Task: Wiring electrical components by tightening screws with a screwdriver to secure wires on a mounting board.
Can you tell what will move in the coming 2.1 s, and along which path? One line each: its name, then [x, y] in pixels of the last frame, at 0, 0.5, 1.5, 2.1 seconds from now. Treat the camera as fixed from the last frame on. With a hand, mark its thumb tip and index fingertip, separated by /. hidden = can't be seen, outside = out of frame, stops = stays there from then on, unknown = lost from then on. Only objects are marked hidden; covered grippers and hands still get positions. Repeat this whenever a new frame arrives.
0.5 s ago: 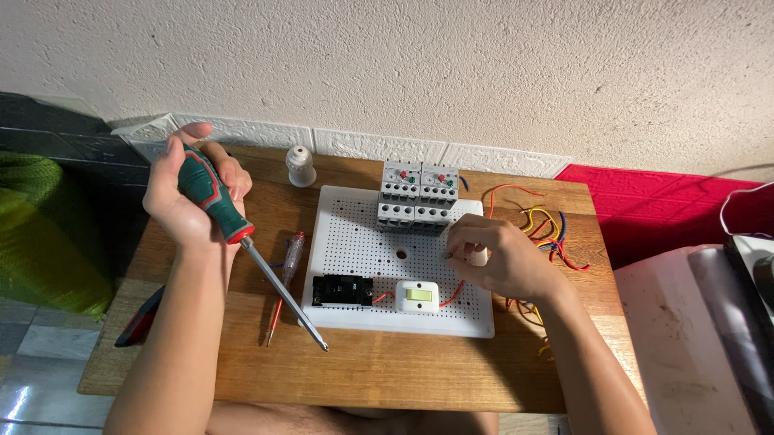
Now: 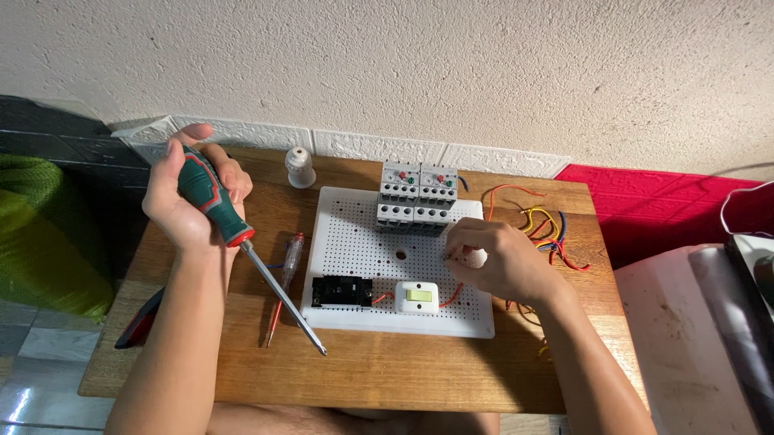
green and red screwdriver: [236, 231] [270, 218] [429, 120] [475, 142]
left hand: [173, 145]/[205, 128] [193, 130]/[217, 117] [484, 88]/[451, 102] [526, 125]/[511, 100]

